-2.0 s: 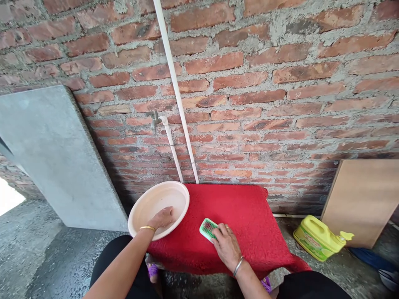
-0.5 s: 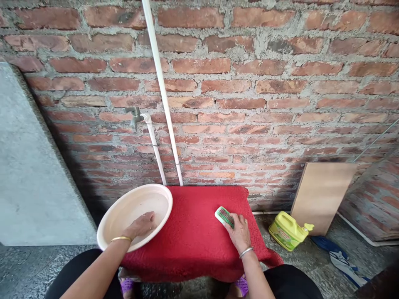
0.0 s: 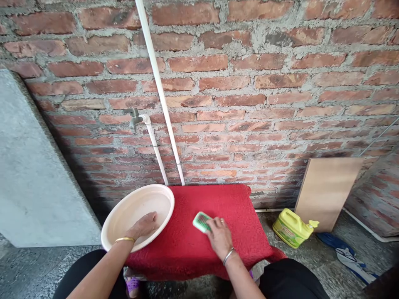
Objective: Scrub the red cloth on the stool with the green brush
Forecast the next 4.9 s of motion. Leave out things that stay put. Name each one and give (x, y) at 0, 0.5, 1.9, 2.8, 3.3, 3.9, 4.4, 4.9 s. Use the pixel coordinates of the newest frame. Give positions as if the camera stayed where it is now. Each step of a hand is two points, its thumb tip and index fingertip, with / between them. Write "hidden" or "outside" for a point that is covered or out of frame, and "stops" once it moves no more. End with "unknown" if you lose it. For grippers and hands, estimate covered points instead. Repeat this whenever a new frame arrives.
green and white scrub brush: (203, 223) (189, 238) (209, 221) (215, 221) (215, 221) (215, 221) (212, 219) (177, 229)
right hand: (210, 231)/(207, 225) (197, 243)/(194, 237) (212, 229)/(210, 224) (294, 209)/(293, 206) (291, 213)/(292, 213) (228, 208)/(227, 203) (211, 226)/(211, 215) (179, 228)/(183, 219)

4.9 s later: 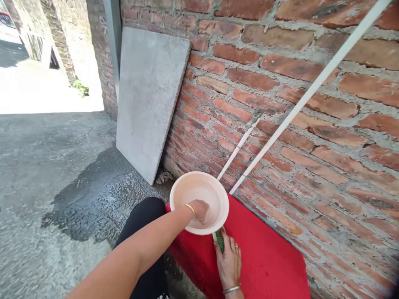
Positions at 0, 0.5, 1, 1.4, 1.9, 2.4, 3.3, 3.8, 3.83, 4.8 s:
green and white scrub brush: (219, 241) (228, 242) (286, 296) (242, 262) (236, 268) (280, 296) (280, 293) (226, 246) (231, 246) (248, 234)
right hand: (221, 241)/(223, 232) (227, 241)/(233, 236) (278, 284)/(286, 279) (240, 264)/(246, 255) (234, 273)/(239, 262) (272, 288)/(282, 285) (275, 290)/(291, 297) (226, 250)/(231, 240) (229, 249)/(234, 239) (246, 239)/(250, 233)

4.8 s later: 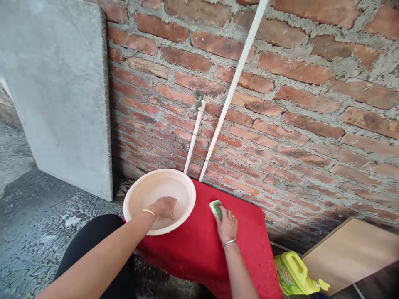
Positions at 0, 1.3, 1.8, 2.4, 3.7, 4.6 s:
green and white scrub brush: (218, 211) (243, 218) (213, 207) (223, 207) (216, 240) (249, 244)
right hand: (218, 215)/(221, 209) (241, 218)/(245, 215) (213, 210)/(215, 204) (223, 209)/(225, 205) (219, 248)/(217, 237) (250, 249)/(251, 241)

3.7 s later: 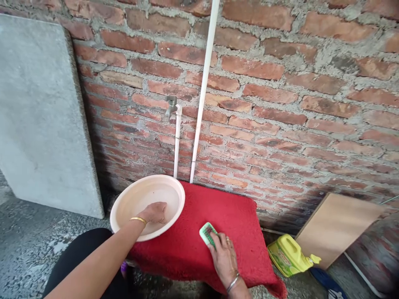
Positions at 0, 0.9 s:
green and white scrub brush: (210, 236) (242, 234)
right hand: (213, 243)/(211, 234) (243, 239)/(244, 231)

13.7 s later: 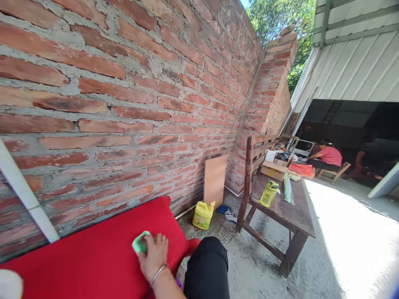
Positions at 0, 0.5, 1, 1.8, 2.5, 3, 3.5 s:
green and white scrub brush: (143, 244) outside (150, 238) (152, 235) hidden hidden (129, 245)
right hand: (139, 258)/(145, 239) outside (148, 241)/(154, 230) (149, 238)/(155, 228) unknown

